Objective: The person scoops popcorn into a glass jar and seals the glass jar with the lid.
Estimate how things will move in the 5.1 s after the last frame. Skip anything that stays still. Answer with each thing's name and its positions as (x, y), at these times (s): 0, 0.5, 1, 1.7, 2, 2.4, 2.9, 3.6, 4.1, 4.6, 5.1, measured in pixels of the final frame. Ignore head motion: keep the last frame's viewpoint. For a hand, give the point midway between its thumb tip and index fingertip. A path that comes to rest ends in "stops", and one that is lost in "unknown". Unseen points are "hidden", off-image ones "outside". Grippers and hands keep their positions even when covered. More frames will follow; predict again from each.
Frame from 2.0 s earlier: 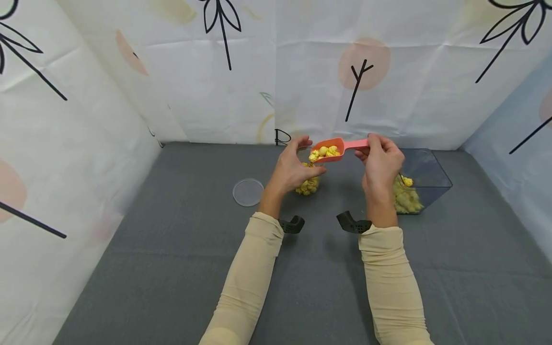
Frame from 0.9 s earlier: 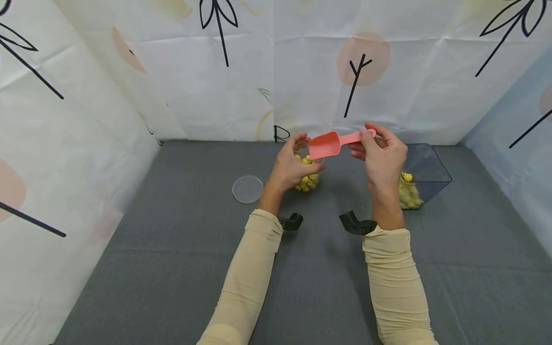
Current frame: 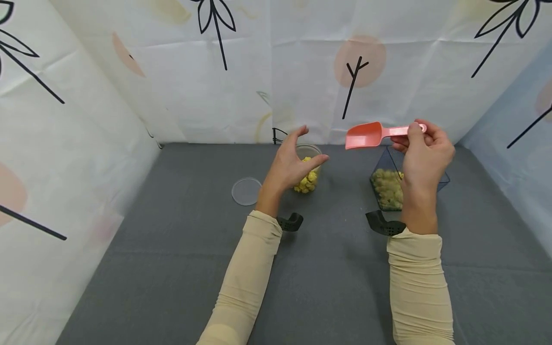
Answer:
pink plastic scoop: (379, 133) (428, 134) (438, 147) (420, 159) (417, 163) (416, 164) (414, 165) (409, 172) (409, 171) (413, 169) (418, 167)
left hand: (316, 141) (340, 135) (381, 148) (407, 157) (410, 160) stops
right hand: (414, 120) (472, 122) (482, 131) (445, 141) (438, 144) (433, 146) (429, 147) (419, 154) (429, 148) (436, 143) (450, 145)

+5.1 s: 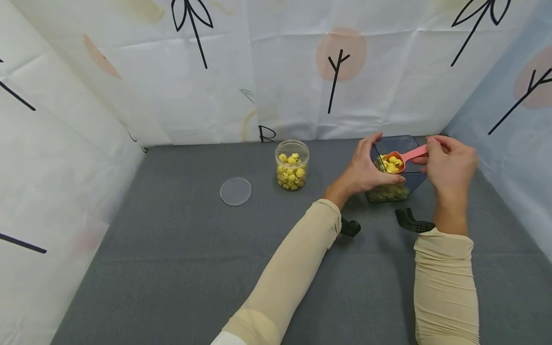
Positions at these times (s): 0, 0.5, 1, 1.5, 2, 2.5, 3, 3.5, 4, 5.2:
pink plastic scoop: (403, 158) (410, 160) (419, 159) (427, 154) (427, 154) (425, 155) (425, 152) (426, 145) (418, 137) (353, 127)
left hand: (395, 154) (395, 154) (395, 155) (394, 155) (394, 154) (394, 154) (394, 154) (390, 152) (377, 144) (317, 126)
right hand: (433, 136) (439, 143) (449, 144) (457, 144) (455, 145) (449, 146) (453, 143) (457, 136) (449, 128) (381, 115)

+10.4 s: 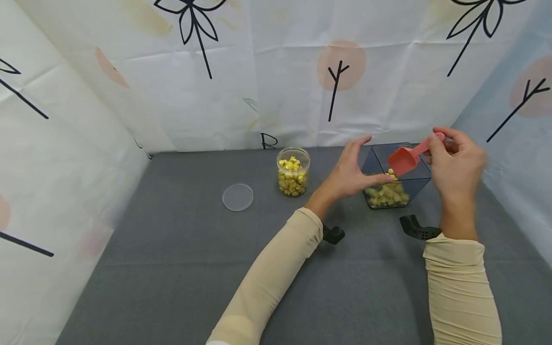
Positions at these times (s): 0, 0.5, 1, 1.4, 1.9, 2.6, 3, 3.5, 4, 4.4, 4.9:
pink plastic scoop: (414, 154) (407, 162) (402, 168) (400, 171) (396, 174) (402, 170) (409, 168) (408, 168) (414, 168) (416, 166) (421, 164)
left hand: (383, 156) (391, 160) stops
right hand: (436, 130) (421, 141) (413, 147) (408, 152) (408, 153) (425, 148) (435, 148) (434, 149) (438, 152) (441, 154) (448, 155)

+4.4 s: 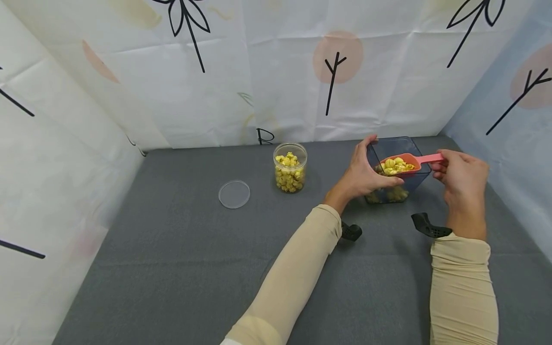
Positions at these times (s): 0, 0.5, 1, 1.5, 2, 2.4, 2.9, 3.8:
pink plastic scoop: (416, 161) (421, 158) (426, 155) (430, 152) (427, 146) (415, 139) (393, 133) (343, 134)
left hand: (391, 156) (390, 156) (390, 156) (390, 156) (387, 155) (378, 146) (358, 138) (308, 134)
right hand: (441, 148) (448, 149) (456, 147) (461, 143) (459, 136) (446, 130) (423, 122) (371, 122)

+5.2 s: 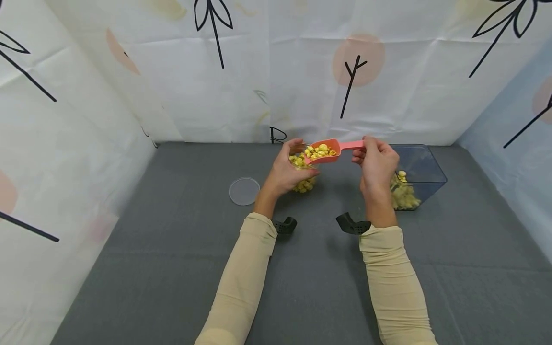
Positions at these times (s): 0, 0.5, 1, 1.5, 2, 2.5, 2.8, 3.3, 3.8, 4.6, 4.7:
pink plastic scoop: (336, 149) (335, 147) (334, 145) (361, 138) (402, 138) (421, 142) (427, 144) (421, 155) (406, 166) (403, 183) (403, 183)
right hand: (364, 136) (363, 130) (359, 127) (394, 121) (445, 122) (466, 130) (476, 135) (453, 140) (426, 146) stops

